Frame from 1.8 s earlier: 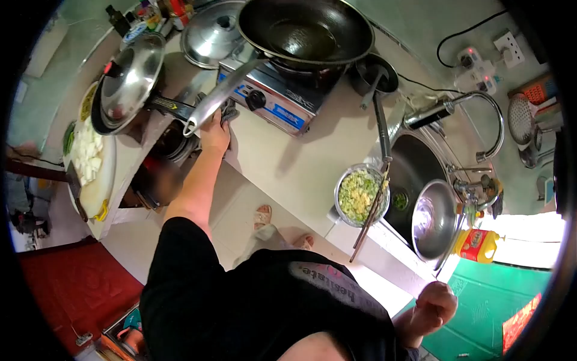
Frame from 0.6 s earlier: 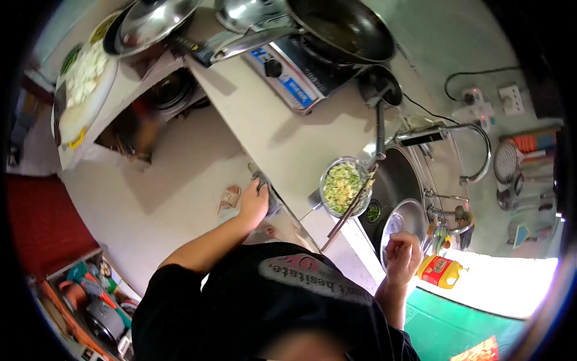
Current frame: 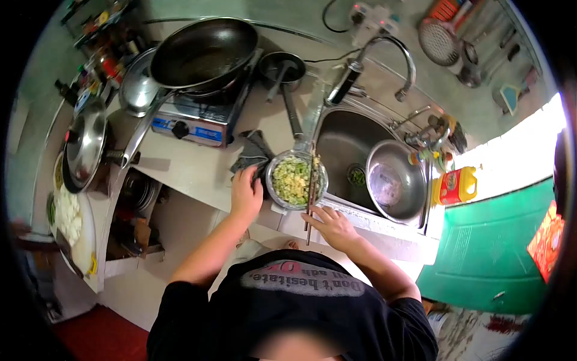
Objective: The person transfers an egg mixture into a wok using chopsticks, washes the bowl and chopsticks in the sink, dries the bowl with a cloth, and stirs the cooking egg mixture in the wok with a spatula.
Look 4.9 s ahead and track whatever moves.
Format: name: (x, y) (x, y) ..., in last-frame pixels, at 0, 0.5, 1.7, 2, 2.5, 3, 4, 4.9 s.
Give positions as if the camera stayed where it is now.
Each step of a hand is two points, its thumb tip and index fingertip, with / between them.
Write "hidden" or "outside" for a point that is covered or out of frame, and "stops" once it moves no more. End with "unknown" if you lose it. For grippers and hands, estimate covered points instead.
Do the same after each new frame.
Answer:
gray cloth: (253, 152) (254, 168) stops
small steel bowl: (296, 180) (296, 181) (246, 128) (179, 32) (171, 42) (177, 54) (163, 27) (166, 24)
pair of brown chopsticks: (311, 194) (321, 183) (329, 114) (270, 18) (190, 43) (210, 45) (226, 26) (199, 26)
chunky egg and vegetable mixture: (293, 180) (296, 181) (244, 136) (177, 33) (169, 44) (172, 52) (189, 55) (189, 55)
left hand: (259, 181)/(253, 167) (285, 197)/(280, 186) (206, 149)/(210, 121) (150, 34)/(161, 20) (160, 40)/(165, 30) (167, 50)/(171, 40) (145, 28)/(153, 12) (147, 35)/(151, 11)
right hand: (325, 228)/(307, 214) (330, 223)/(323, 214) (357, 115)/(346, 112) outside (173, 37)/(173, 37) (198, 31)/(199, 37) (208, 6)/(210, 14) (186, 15)/(190, 18)

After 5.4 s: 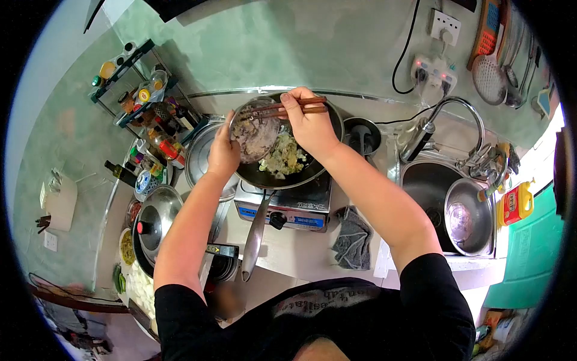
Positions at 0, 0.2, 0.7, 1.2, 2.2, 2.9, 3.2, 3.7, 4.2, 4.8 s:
small steel bowl: (255, 130) (260, 129) (261, 122) (259, 123) (254, 128) (217, 136) (212, 146) (283, 165) (434, 226) (451, 216)
pair of brown chopsticks: (283, 108) (286, 119) (292, 124) (286, 121) (303, 116) (300, 120) (304, 110) (339, 166) (439, 245) (439, 210)
left hand: (231, 144)/(232, 113) (238, 141)/(242, 109) (239, 137)/(250, 103) (242, 138)/(252, 105) (237, 158)/(230, 122) (209, 160)/(190, 134) (201, 172)/(185, 152) (278, 204)/(273, 185) (438, 240)/(437, 229) (455, 216)/(452, 212)
right hand: (284, 98)/(286, 103) (285, 105)/(286, 111) (293, 114)/(296, 118) (290, 116)/(293, 120) (314, 102)/(310, 113) (299, 117)/(301, 123) (299, 104)/(298, 109) (392, 167)/(384, 168) (475, 259)/(478, 249) (502, 191)/(499, 190)

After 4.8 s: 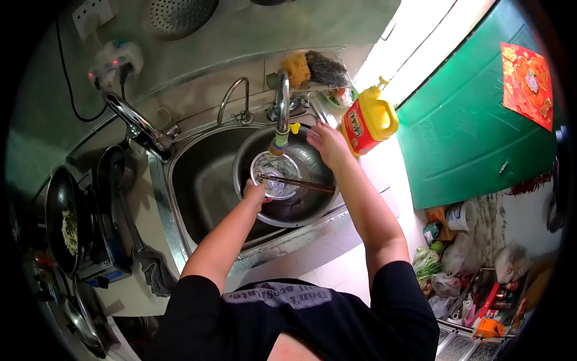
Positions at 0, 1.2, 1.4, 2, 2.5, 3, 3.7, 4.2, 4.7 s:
gray cloth: (155, 269) (150, 263) (151, 263) (149, 260) (158, 279) (161, 289) (154, 286) (152, 290) (152, 290)
small steel bowl: (275, 175) (237, 187) stops
large steel basin: (287, 176) (282, 175) (266, 188) (253, 183) (243, 190) (248, 187) stops
left hand: (263, 185)/(259, 179) (168, 278)/(148, 270) (169, 279)/(150, 270) (168, 279)/(155, 269) (159, 305)/(149, 297) (151, 290)/(144, 278) (153, 298)/(138, 284) unknown
right hand: (317, 124)/(316, 122) (317, 193)/(321, 193) (302, 195)/(304, 193) (289, 178)/(295, 169) (252, 234)/(247, 228) (177, 260)/(175, 253) outside unknown

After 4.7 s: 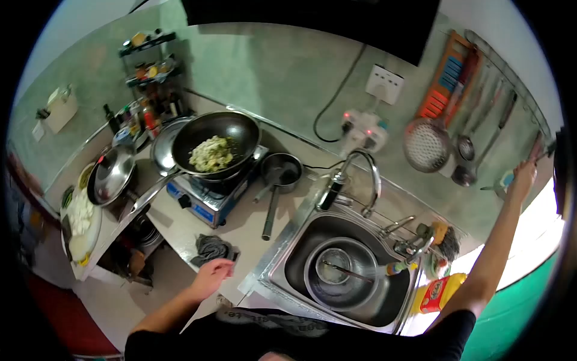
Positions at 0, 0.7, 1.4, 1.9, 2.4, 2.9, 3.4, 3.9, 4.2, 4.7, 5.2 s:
slotted metal spatula with black handle: (532, 162) (236, 209) (212, 217) (237, 249) (250, 235) (204, 152) (216, 146) (225, 147) (219, 142) (224, 145) (202, 144)
left hand: (228, 268)/(232, 264) (247, 195)/(252, 202) (199, 197)/(204, 201) (223, 230)/(226, 235) (247, 228)/(252, 234) (201, 239)/(206, 231) (159, 229)/(163, 223) (161, 231)/(164, 226) (168, 235)/(171, 232) (172, 243)/(174, 240) (174, 243)/(176, 241)
right hand: (527, 162)/(521, 161) (261, 227)/(274, 207) (404, 285)/(405, 282) (419, 262)/(428, 250) (305, 289)/(310, 270) (242, 182)/(239, 167) (245, 156)/(242, 150) (254, 157)/(253, 151) (246, 157)/(249, 143) (250, 154)/(251, 147) (227, 151)/(228, 144)

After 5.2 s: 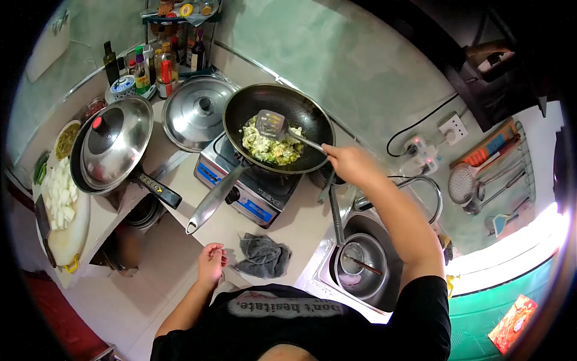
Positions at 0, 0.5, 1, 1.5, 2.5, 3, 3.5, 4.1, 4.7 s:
slotted metal spatula with black handle: (304, 140) (317, 128) (308, 132) (304, 135) (303, 146) (307, 144) (295, 138) (311, 123) (335, 139)
right hand: (333, 156)/(328, 145) (335, 145)/(331, 137) (329, 145)/(326, 138) (326, 143)/(322, 136) (326, 161)/(320, 153) (328, 157)/(324, 151) (312, 148)/(307, 143) (323, 137)/(318, 130) (356, 150)/(343, 144)

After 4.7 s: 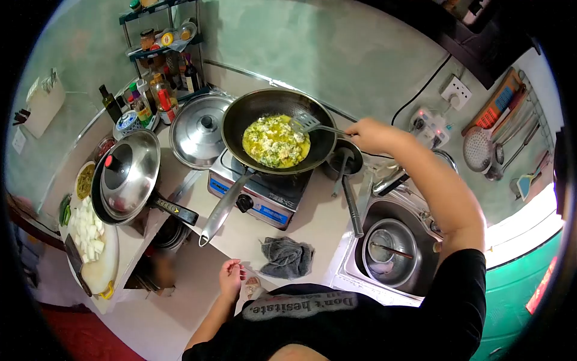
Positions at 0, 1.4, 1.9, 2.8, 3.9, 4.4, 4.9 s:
slotted metal spatula with black handle: (331, 130) (332, 137) (312, 141) (305, 145) (334, 147) (331, 144) (329, 147)
right hand: (354, 137)/(341, 133) (360, 145)/(352, 142) (331, 156)/(329, 153) (327, 153)/(320, 148) (361, 154)/(351, 145) (362, 152)/(349, 149) (363, 156)/(347, 149)

